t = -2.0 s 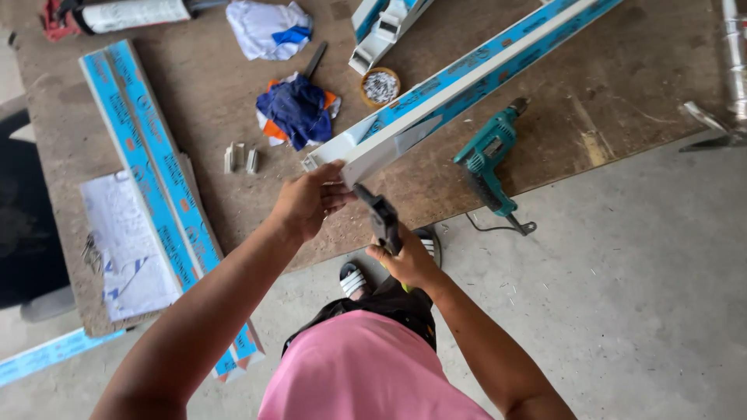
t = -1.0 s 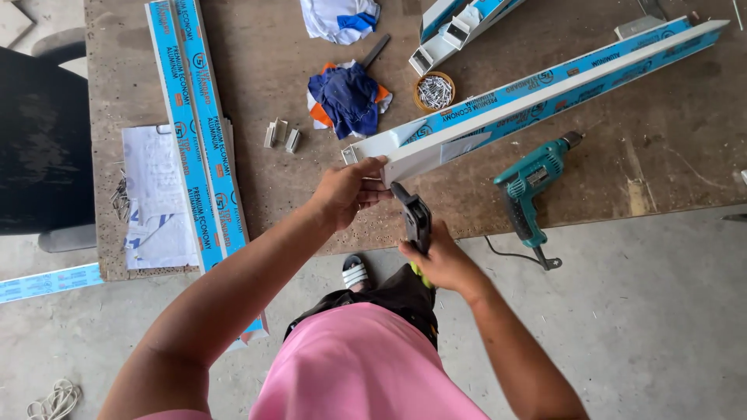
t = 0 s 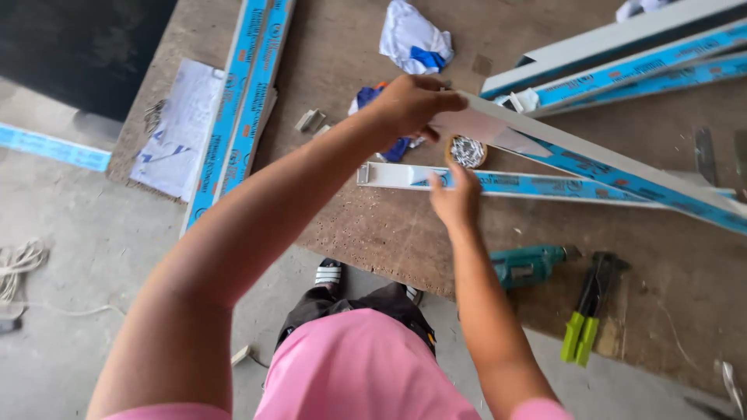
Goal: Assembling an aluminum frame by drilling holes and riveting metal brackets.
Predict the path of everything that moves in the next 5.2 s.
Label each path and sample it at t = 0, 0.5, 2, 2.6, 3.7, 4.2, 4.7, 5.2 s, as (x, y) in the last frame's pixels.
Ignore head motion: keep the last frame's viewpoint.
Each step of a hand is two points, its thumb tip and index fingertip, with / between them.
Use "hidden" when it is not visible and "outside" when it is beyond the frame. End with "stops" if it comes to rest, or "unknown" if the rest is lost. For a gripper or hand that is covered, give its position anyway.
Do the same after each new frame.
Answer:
teal electric drill: (523, 267) (523, 267) (523, 267) (542, 316) (370, 204) (341, 191) (346, 192) (354, 206)
aluminum profile with blue film: (595, 167) (572, 151) (549, 236) (534, 233) (540, 233) stops
navy, orange and white cloth: (383, 123) (419, 169) (513, 149) stops
left hand: (464, 100)/(454, 106) (481, 92)/(461, 108) (367, 235)/(368, 195) (435, 232)/(443, 203) (466, 244)/(471, 230) (464, 247)/(475, 236) (459, 235)/(473, 227) (445, 226)/(457, 220)
right hand: (432, 173)/(447, 160) (437, 179)/(456, 159) (498, 230)/(555, 215) (531, 377)/(605, 345) (418, 242)/(412, 196) (402, 228)/(380, 186) (412, 231)/(386, 187) (431, 241)/(388, 198)

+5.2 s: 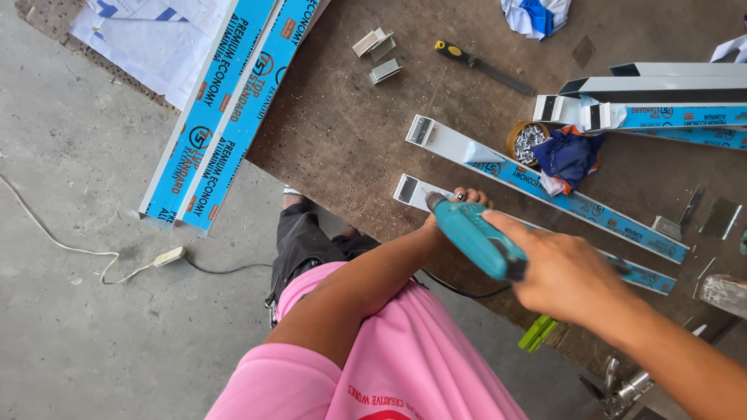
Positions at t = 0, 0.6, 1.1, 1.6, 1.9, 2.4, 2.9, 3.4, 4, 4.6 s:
hand riveter with green handles: (539, 330) (539, 330) (539, 330) (539, 330) (539, 330) (539, 330) (539, 330) (539, 330) (539, 330) (585, 305)
teal electric drill: (476, 237) (495, 239) (497, 238) (487, 244) (478, 242) (476, 261) (597, 243) (565, 215) (646, 379) (615, 329)
left hand: (482, 222)/(498, 220) (463, 207)/(471, 207) (456, 201)/(462, 197) (465, 201)/(460, 209) (479, 209)/(481, 204) (477, 207)/(490, 201) (488, 232)/(489, 222) (504, 266)/(498, 239) (519, 126)/(531, 126) (531, 136)/(538, 131)
right hand: (530, 287)/(483, 212) (540, 289)/(508, 219) (539, 287)/(510, 217) (533, 291)/(500, 217) (511, 288)/(488, 211) (522, 304)/(480, 233) (611, 303)/(591, 237) (555, 255)/(547, 229) (608, 383)/(666, 385) (543, 300)/(583, 306)

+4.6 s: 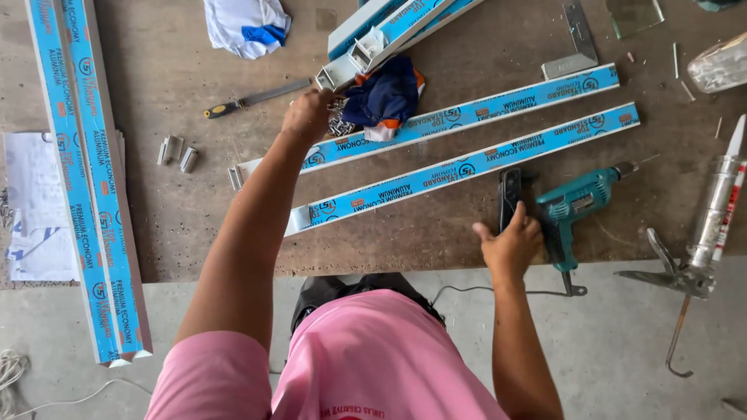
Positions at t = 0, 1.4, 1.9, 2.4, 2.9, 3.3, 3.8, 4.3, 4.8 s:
hand riveter with green handles: (509, 208) (434, 238) (440, 239) (466, 227) (463, 222) stops
teal electric drill: (572, 207) (572, 207) (572, 207) (572, 207) (572, 195) (539, 248) (346, 160) (342, 164) (337, 164)
small aluminum bracket: (167, 149) (167, 149) (167, 149) (167, 149) (166, 148) (187, 215) (258, 222) (263, 222) (270, 223)
left hand: (330, 114)/(336, 106) (424, 179)/(422, 164) (439, 183)/(446, 172) (195, 164)/(189, 157) (177, 154)/(172, 162) (187, 218)/(195, 218) (262, 229)/(260, 234) (274, 227)/(270, 228) (280, 227)/(268, 220)
right hand: (482, 229)/(521, 208) (454, 233)/(455, 255) (440, 244)/(436, 261) (450, 222)/(492, 213) (529, 216)/(604, 208) (522, 288)/(518, 257) (375, 190)/(345, 176) (376, 187)/(341, 182) (371, 188)/(338, 186)

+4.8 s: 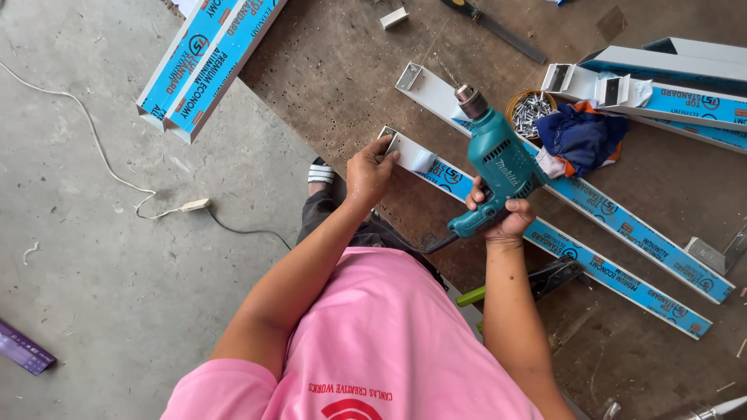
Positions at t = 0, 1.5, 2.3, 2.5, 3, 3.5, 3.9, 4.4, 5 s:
teal electric drill: (502, 160) (453, 164) (440, 161) (432, 152) (427, 154) (427, 168) (419, 169) (420, 166) (640, 280)
aluminum profile with blue film: (546, 237) (546, 237) (546, 237) (546, 237) (546, 237) (546, 237) (546, 237) (546, 237) (523, 216)
left hand: (397, 156)/(391, 138) (404, 157)/(396, 141) (404, 157)/(399, 153) (404, 155)/(400, 147) (404, 155)/(400, 148) (402, 157)/(399, 140) (400, 160)/(399, 138) (398, 158)/(400, 140) (387, 136)/(395, 116)
right hand: (511, 209)/(481, 176) (482, 202)/(480, 148) (475, 199)/(472, 139) (468, 188)/(465, 131) (460, 190)/(454, 138) (468, 207)/(458, 148) (458, 207)/(448, 146) (462, 211)/(453, 146) (616, 347)/(604, 281)

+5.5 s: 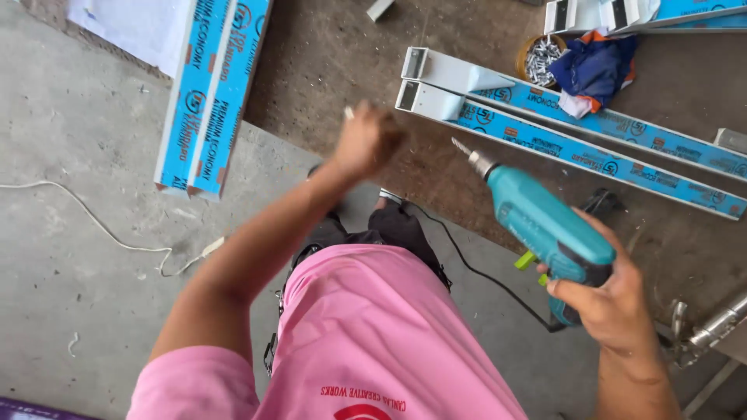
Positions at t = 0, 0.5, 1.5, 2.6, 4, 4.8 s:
teal electric drill: (546, 231) (468, 228) (476, 239) (467, 224) (462, 245) (480, 202)
small aluminum bracket: hidden (401, 165) (412, 168) (407, 174) (410, 186) (411, 180)
left hand: (403, 129)/(396, 131) (398, 169)/(400, 160) (398, 185)/(418, 158) (405, 165)/(406, 171) (409, 177)/(410, 179) (412, 178)/(415, 178)
right hand: (549, 282)/(572, 212) (487, 279)/(488, 211) (498, 291)/(496, 219) (491, 274)/(485, 206) (491, 302)/(483, 226) (517, 247)/(495, 185)

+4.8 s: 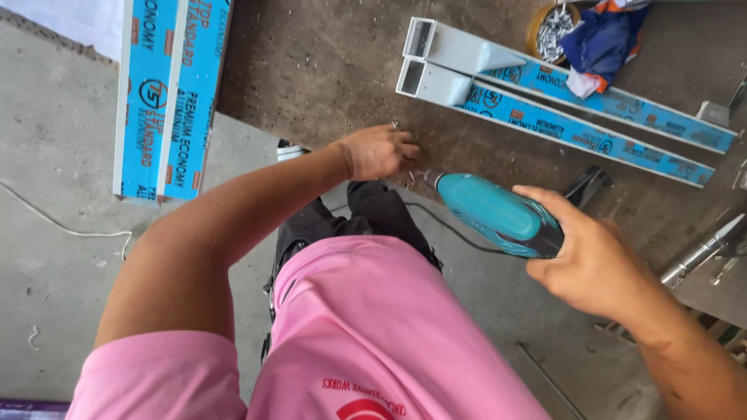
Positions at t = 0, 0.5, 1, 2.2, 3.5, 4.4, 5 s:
teal electric drill: (498, 216) (538, 224) (481, 225) (447, 206) (445, 206) (698, 300) (658, 240)
small aluminum bracket: (406, 173) (360, 144) (380, 146) (381, 147) (379, 146) (324, 125) (377, 97)
left hand: (408, 170)/(410, 170) (348, 125)/(371, 129) (371, 150)/(376, 139) (363, 152)/(373, 142) (363, 152)/(373, 141) (326, 140)/(323, 130) (415, 75)/(405, 78)
right hand: (541, 268)/(512, 196) (557, 272)/(556, 198) (519, 270)/(506, 197) (487, 257)/(476, 178) (491, 259)/(475, 175) (637, 322)/(693, 295) (563, 215)/(609, 218)

